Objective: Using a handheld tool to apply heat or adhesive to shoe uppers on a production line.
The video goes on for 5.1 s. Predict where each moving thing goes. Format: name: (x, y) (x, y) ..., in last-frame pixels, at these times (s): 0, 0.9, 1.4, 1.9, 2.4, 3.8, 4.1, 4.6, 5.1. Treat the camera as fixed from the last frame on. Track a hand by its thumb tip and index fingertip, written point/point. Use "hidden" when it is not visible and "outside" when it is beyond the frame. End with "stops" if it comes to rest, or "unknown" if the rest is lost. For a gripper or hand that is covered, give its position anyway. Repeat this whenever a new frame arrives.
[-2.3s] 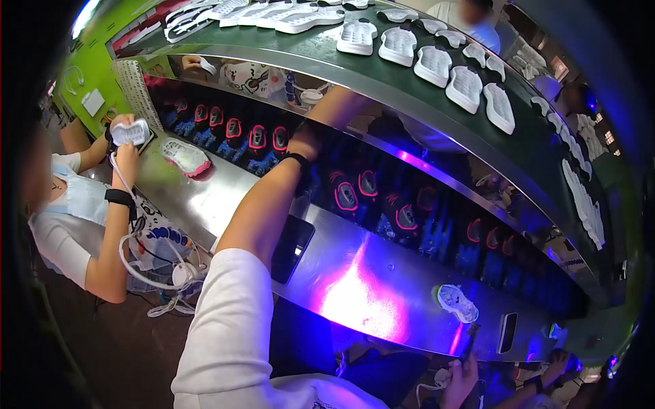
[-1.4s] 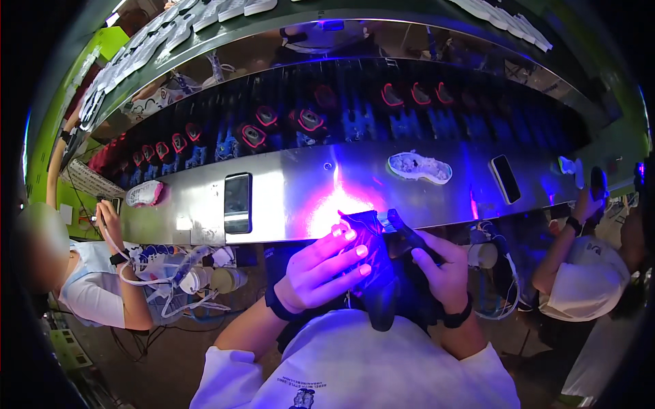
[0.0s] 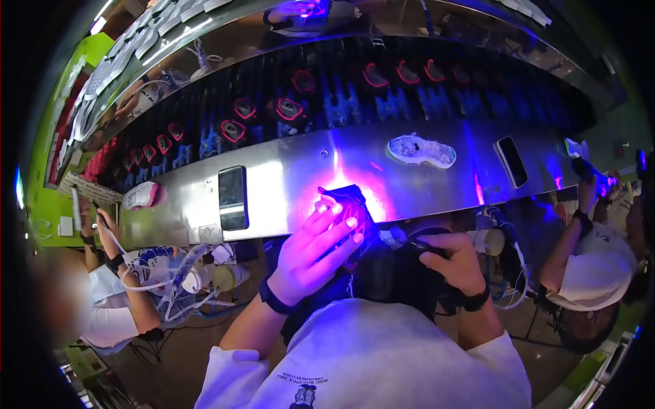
black-handled adhesive brush with hose: (411, 242) (416, 260) (424, 244) (418, 225) (419, 238) (431, 241) (434, 232) (423, 216) (417, 231)
black shoe upper with pink trim: (362, 235) (356, 245) (350, 240) (361, 243) (364, 239) (364, 214) (363, 215) (368, 224) (357, 228)
left hand: (343, 252)/(360, 237) (343, 247)/(350, 220) (347, 254)/(345, 222) (367, 277)/(365, 232) (374, 267)/(373, 237) (371, 223)/(369, 217) (362, 214)/(370, 223) (353, 215)/(375, 222) (357, 230)/(376, 227)
right hand: (422, 255)/(416, 239) (417, 274)/(412, 269) (429, 261)/(428, 239) (420, 248)/(418, 231) (421, 254)/(419, 236) (438, 252)/(434, 236) (439, 246)/(438, 227) (439, 229)/(435, 207) (423, 241)/(423, 222)

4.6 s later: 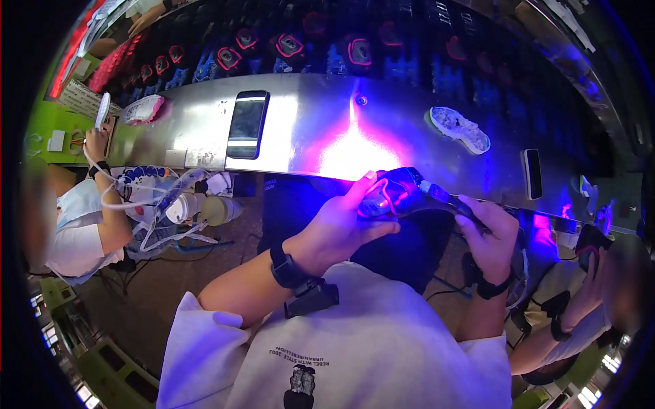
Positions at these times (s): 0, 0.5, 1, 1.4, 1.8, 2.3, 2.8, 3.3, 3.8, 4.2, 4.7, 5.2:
black-handled adhesive brush with hose: (446, 199) (435, 213) (412, 168) (456, 159) (494, 152) (502, 176) (504, 198) (489, 182) (446, 193) (434, 211) (430, 243) (419, 221)
black shoe upper with pink trim: (390, 194) (376, 195) (156, 61) (160, 54) (148, 69) stops
black shoe upper with pink trim: (227, 57) (227, 57) (227, 57) (227, 57) (152, 69) (138, 59) (169, 47) (161, 54) stops
black shoe upper with pink trim: (246, 39) (246, 39) (246, 39) (246, 39) (246, 39) (246, 39) (246, 39) (148, 51) (349, 194) (375, 231) (371, 212) (364, 197)
left hand: (371, 175)/(392, 190) (371, 195)/(393, 197) (211, 44)/(200, 48) (186, 52)/(174, 53) (211, 56)/(199, 54) (196, 63)/(186, 58) (194, 45)/(193, 37) (213, 38)/(198, 42) (340, 212)/(330, 171) (348, 250)/(371, 254) (341, 229)/(369, 229) (342, 211)/(361, 192)
right hand: (458, 219)/(463, 195) (437, 226)/(443, 205) (415, 193)/(423, 175) (480, 198)/(488, 188) (483, 177)/(491, 172) (483, 202)/(491, 192) (491, 217)/(494, 214) (477, 205)/(476, 205) (439, 216)/(445, 191) (435, 236)/(447, 205) (427, 265)/(429, 239) (419, 245)/(418, 218)

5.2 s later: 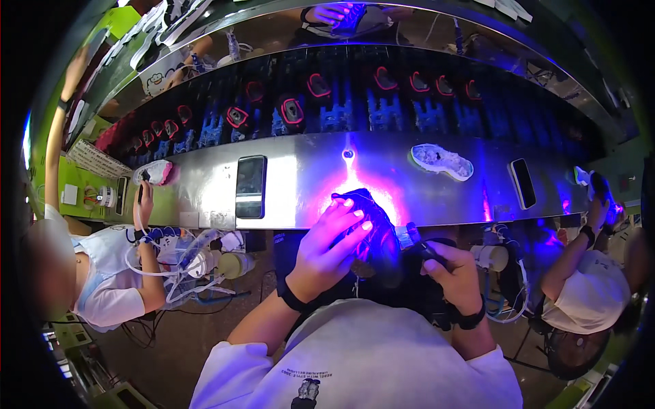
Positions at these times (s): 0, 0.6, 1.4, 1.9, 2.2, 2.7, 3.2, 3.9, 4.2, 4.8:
black-handled adhesive brush with hose: (421, 244) (428, 254) (417, 227) (417, 239) (425, 230) (435, 249) (428, 238) (435, 229) (437, 237) (458, 202)
black shoe upper with pink trim: (372, 233) (366, 235) (370, 238) (370, 242) (381, 234) (367, 218) (351, 229) (380, 230) (370, 221) (167, 115)
left hand: (356, 246)/(371, 224) (351, 241)/(361, 212) (371, 275)/(371, 230) (375, 268)/(378, 239) (385, 256)/(387, 237) (377, 230)/(371, 213) (358, 226)/(367, 240) (358, 223)/(391, 245) (358, 214)/(385, 220) (184, 114)/(168, 117)
right hand: (424, 264)/(420, 242) (428, 272)/(429, 251) (423, 247)/(420, 226) (418, 256)/(418, 235) (425, 250)/(426, 229) (438, 265)/(434, 247) (439, 253)/(437, 231) (438, 244)/(436, 222) (437, 249)/(437, 229) (454, 219)/(454, 214)

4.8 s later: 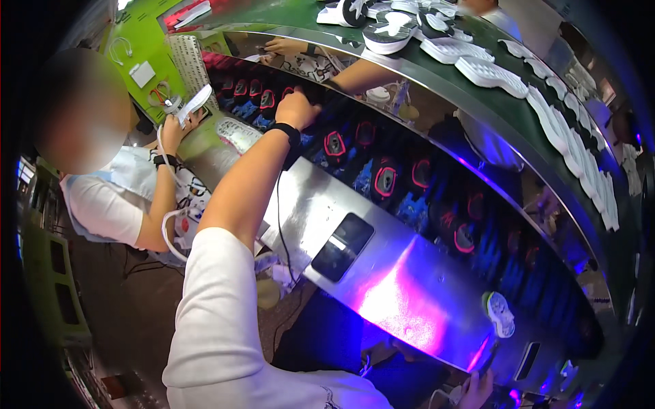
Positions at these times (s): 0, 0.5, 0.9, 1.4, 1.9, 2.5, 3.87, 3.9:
black-handled adhesive brush with hose: (487, 362) (488, 353) (488, 353) (502, 370) (480, 368) (468, 386) (447, 399) (446, 399)
black shoe upper with pink trim: (334, 144) (334, 144) (330, 123) stops
black shoe upper with pink trim: (365, 134) (365, 134) (365, 134) (361, 128) (430, 294) (432, 396) (427, 372) (426, 372)
left hand: (318, 110)/(299, 97) (335, 113)/(322, 99) (342, 120)/(331, 113) (370, 126)/(359, 119) (432, 329)/(435, 295) (424, 402)/(445, 407) (420, 369)/(448, 361) (420, 369)/(448, 360)
right hand: (477, 373)/(478, 368) (479, 363)/(478, 364) (477, 365)/(481, 361) (490, 380)/(489, 379) (472, 378)/(483, 364) (461, 402)/(476, 386) outside/(447, 394) outside/(446, 394)

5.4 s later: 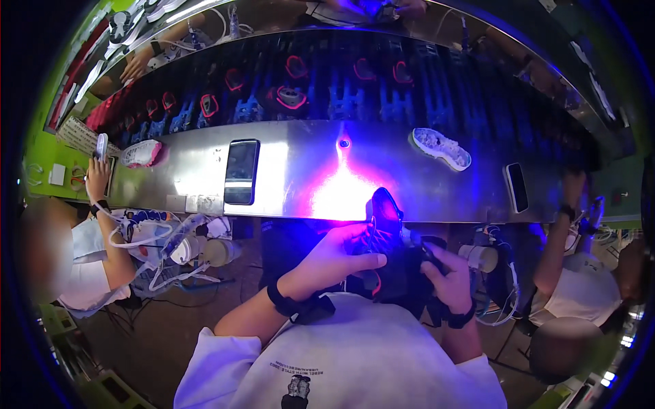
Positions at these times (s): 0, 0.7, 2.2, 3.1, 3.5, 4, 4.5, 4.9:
black-handled adhesive brush with hose: (422, 248) (429, 254) (439, 227) (445, 198) (447, 186) (490, 196) (465, 193) (432, 217)
black shoe upper with pink trim: (382, 239) (373, 214) (335, 204) (144, 106) (154, 105) stops
black shoe upper with pink trim: (209, 105) (209, 105) (209, 105) (209, 105) (165, 103) stops
black shoe upper with pink trim: (234, 79) (234, 79) (234, 79) (234, 79) (234, 79) (196, 75) (193, 96) (374, 247)
left hand: (385, 262)/(388, 235) (379, 231)/(374, 213) (348, 176)/(369, 184) (181, 94)/(170, 93) (200, 102)/(192, 97) (214, 67)/(206, 70) (233, 99)/(227, 99) (357, 253)/(367, 239)
right hand: (424, 262)/(424, 241) (435, 270)/(430, 248) (436, 235)/(436, 215) (461, 216)/(463, 207) (446, 206)/(450, 200) (475, 220)/(482, 209) (465, 208)/(473, 193) (431, 240)/(434, 212)

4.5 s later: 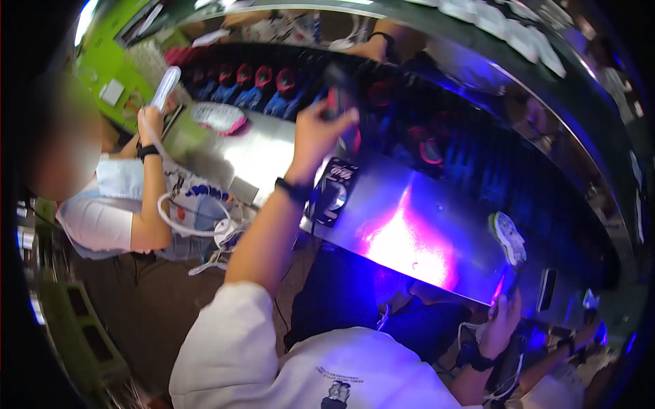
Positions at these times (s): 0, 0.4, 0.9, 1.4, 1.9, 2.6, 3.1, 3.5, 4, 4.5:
black-handled adhesive brush with hose: (509, 284) (485, 302) (477, 317) (471, 315) (464, 323) (470, 320) (468, 300) (470, 302) (458, 316) (461, 322)
black shoe upper with pink trim: (343, 107) (435, 312) (440, 321) (438, 300) (433, 292) (425, 292) (422, 290) (424, 295) (425, 297) (428, 281)
left hand: (356, 119)/(346, 113) (428, 317)/(449, 314) (431, 328)/(456, 332) (427, 311)/(455, 309) (419, 296)/(449, 286) (407, 299)/(431, 275) (411, 325)/(430, 285) (421, 330)/(436, 303) (433, 318)/(435, 301) (437, 304)/(437, 289)
right hand: (505, 298)/(514, 287) (477, 320)/(489, 299) (472, 332)/(486, 311) (466, 332)/(472, 311) (460, 338)/(462, 318) (467, 336)/(476, 316) (462, 319)/(467, 298) (466, 320)/(470, 298) (455, 329)/(459, 311) (458, 335)/(460, 316)

